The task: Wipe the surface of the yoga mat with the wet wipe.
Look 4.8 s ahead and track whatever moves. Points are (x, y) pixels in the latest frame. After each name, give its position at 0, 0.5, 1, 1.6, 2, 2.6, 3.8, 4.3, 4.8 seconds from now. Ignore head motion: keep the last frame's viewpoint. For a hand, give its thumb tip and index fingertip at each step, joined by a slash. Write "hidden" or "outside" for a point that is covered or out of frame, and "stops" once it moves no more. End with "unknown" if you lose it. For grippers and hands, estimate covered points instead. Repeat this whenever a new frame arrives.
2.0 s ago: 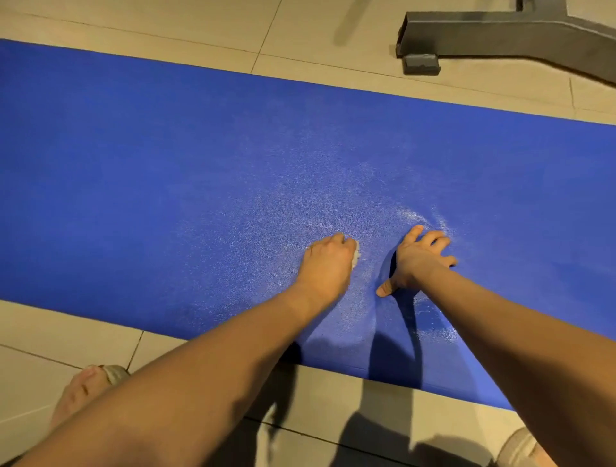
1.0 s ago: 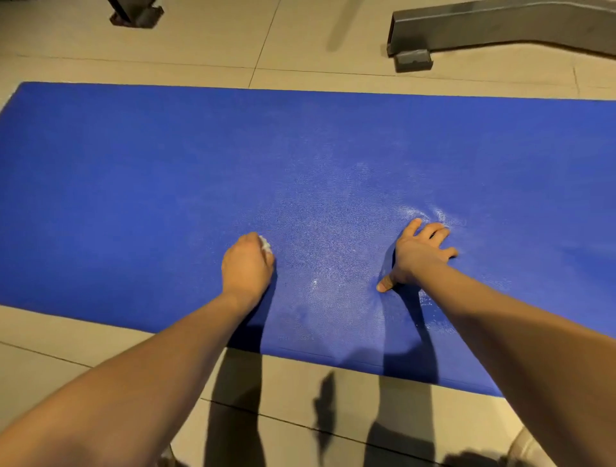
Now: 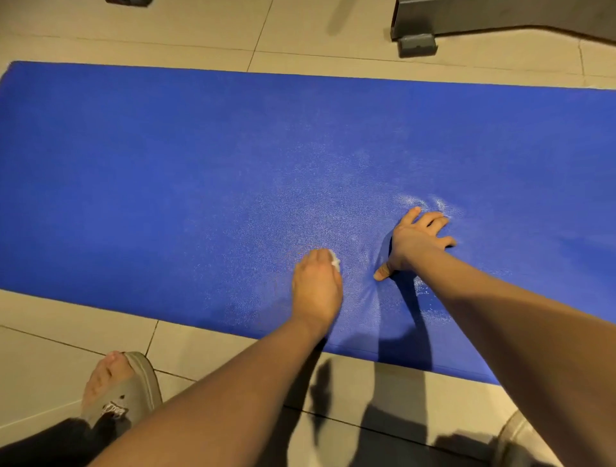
crumpled white wet wipe: (335, 260) (254, 262) (335, 289) (338, 295) (249, 288) (349, 317) (236, 320) (289, 325) (384, 351)
left hand: (330, 266)/(330, 267) (252, 265)/(253, 270) (327, 287)/(326, 287) (333, 300)/(332, 305) (247, 291)/(243, 297) (344, 321)/(340, 322) (237, 322)/(234, 319) (290, 334)/(289, 331) (380, 357)/(379, 351)
right hand: (370, 282)/(421, 210) (371, 282)/(420, 209) (370, 282)/(420, 209) (369, 283)/(420, 209) (370, 282)/(421, 208) (370, 281)/(421, 209) (374, 363)/(399, 280) (375, 365)/(399, 281) (440, 355)/(491, 286)

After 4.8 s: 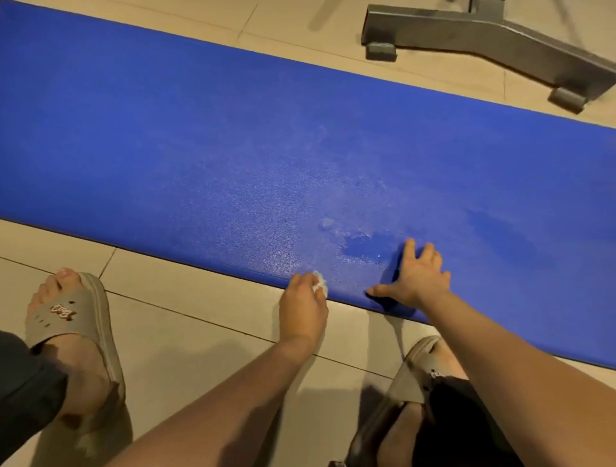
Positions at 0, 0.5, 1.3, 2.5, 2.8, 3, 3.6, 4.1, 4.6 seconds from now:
crumpled white wet wipe: (320, 284) (315, 278) (373, 291) (360, 264) (359, 265) (311, 250) (304, 236) (340, 237) (390, 258)
left hand: (316, 288)/(316, 284) (310, 282)/(312, 280) (367, 293)/(369, 293) (353, 268)/(354, 266) (348, 271)/(352, 268) (306, 255)/(304, 258) (298, 241)/(298, 242) (329, 247)/(333, 239) (377, 262)/(382, 253)
right hand: (365, 289)/(412, 240) (376, 307)/(425, 252) (398, 313)/(423, 251) stops

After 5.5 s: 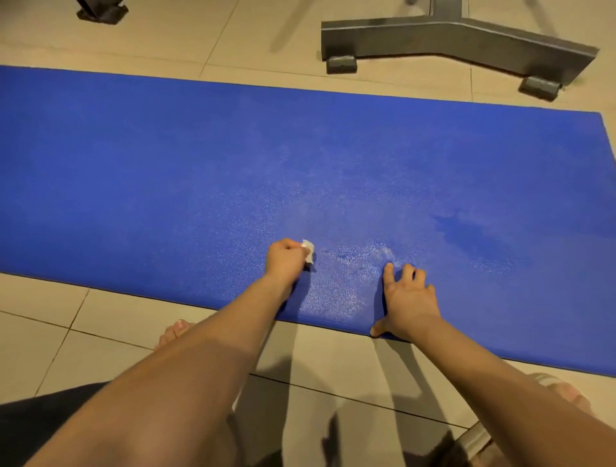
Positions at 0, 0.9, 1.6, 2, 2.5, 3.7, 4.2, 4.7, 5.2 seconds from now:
crumpled white wet wipe: (308, 252) (297, 237) (309, 229) (363, 245) (309, 216) (275, 196) (303, 199) (344, 204) (364, 203)
left hand: (304, 251)/(306, 254) (298, 241)/(297, 243) (301, 238)/(304, 236) (359, 245)/(355, 247) (306, 220)/(305, 224) (267, 210)/(274, 212) (292, 207)/(294, 210) (335, 208)/(336, 208) (360, 207)/(360, 206)
right hand: (365, 330)/(391, 264) (372, 299)/(397, 255) (373, 298)/(398, 255) (373, 299)/(397, 256) (374, 299)/(398, 255) (389, 234)/(414, 214) stops

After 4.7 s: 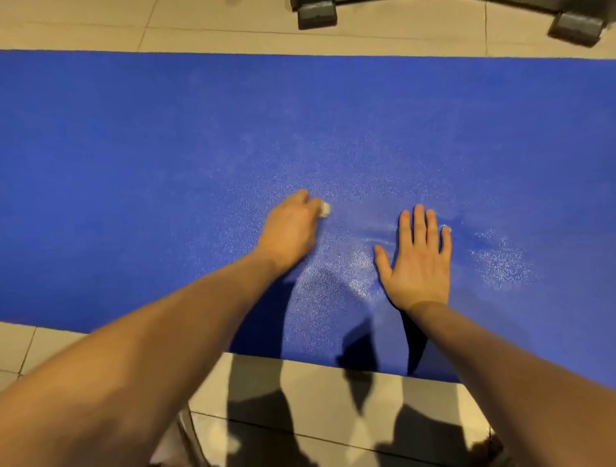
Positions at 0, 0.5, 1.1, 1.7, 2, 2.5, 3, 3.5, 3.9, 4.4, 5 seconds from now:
crumpled white wet wipe: (323, 209) (348, 208) (353, 196) (316, 192) (291, 198) (400, 197) (349, 198) (330, 187) (401, 216) (443, 230) (425, 241)
left hand: (311, 217)/(314, 214) (343, 213)/(342, 211) (345, 216)/(347, 217) (311, 195)/(314, 199) (281, 200)/(284, 199) (393, 202)/(395, 206) (342, 199)/(342, 212) (324, 188)/(321, 201) (390, 221)/(388, 226) (433, 241)/(432, 245) (415, 246)/(413, 255)
right hand: (380, 244)/(411, 214) (380, 244)/(410, 214) (381, 244)/(412, 214) (380, 243)/(411, 214) (408, 226)/(426, 203) (456, 226)/(477, 199) (455, 226)/(477, 200) (455, 226)/(477, 199) (463, 225)/(476, 199) stops

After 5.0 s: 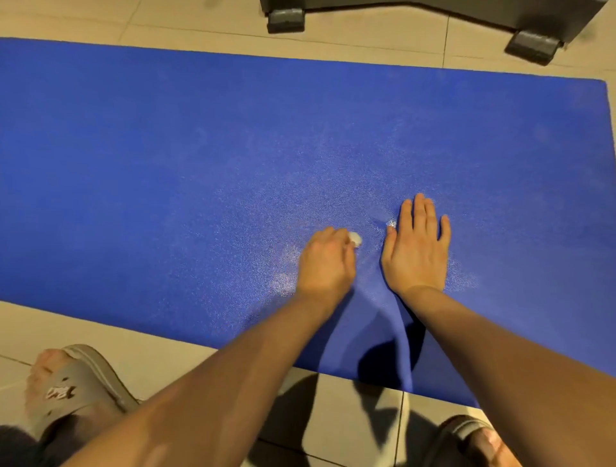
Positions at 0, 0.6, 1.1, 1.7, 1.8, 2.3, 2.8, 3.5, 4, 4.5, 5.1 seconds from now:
crumpled white wet wipe: (354, 240) (325, 241) (272, 249) (251, 268) (258, 268) (314, 280) (335, 305) (352, 308) (357, 319) (283, 311) (262, 322)
left hand: (344, 244)/(341, 253) (316, 249)/(319, 248) (265, 252)/(264, 262) (246, 271)/(245, 278) (253, 273)/(253, 282) (301, 289)/(304, 289) (324, 314)/(331, 309) (340, 312)/(344, 314) (344, 325)/(351, 319) (277, 315)/(280, 316) (255, 332)/(259, 334)
right hand: (395, 227)/(414, 204) (394, 227)/(413, 204) (392, 228)/(413, 204) (392, 228)/(414, 203) (392, 228)/(414, 204) (391, 227)/(412, 203) (384, 349)/(455, 281) (378, 358)/(453, 281) stops

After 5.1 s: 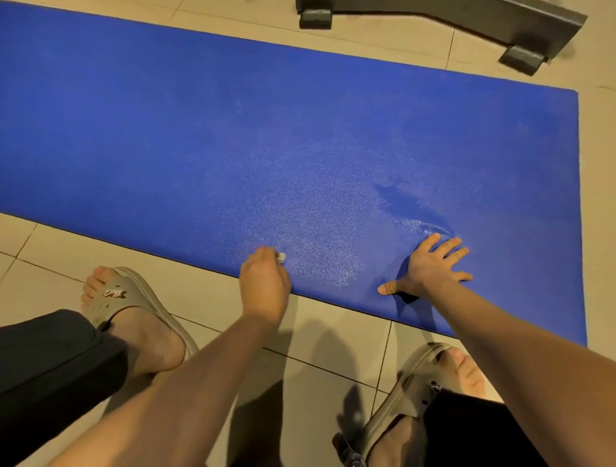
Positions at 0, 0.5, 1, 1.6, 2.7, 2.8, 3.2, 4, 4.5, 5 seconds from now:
crumpled white wet wipe: (280, 257) (265, 265) (266, 268) (299, 276) (375, 297) (387, 306) (333, 283) (354, 290) (438, 314) (434, 292)
left hand: (274, 264)/(277, 266) (259, 268)/(262, 269) (261, 269)/(264, 272) (290, 276)/(294, 278) (367, 302)/(371, 302) (376, 310)/(382, 308) (325, 281)/(327, 283) (353, 293)/(357, 294) (428, 315)/(430, 316) (424, 300)/(430, 305)
right hand: (371, 294)/(436, 239) (370, 294)/(436, 239) (370, 293)/(435, 239) (373, 291)/(437, 236) (429, 316)/(470, 269) (425, 316)/(471, 265) (426, 316)/(474, 264) (444, 330)/(473, 266) (465, 298)/(482, 257) (457, 311)/(481, 234)

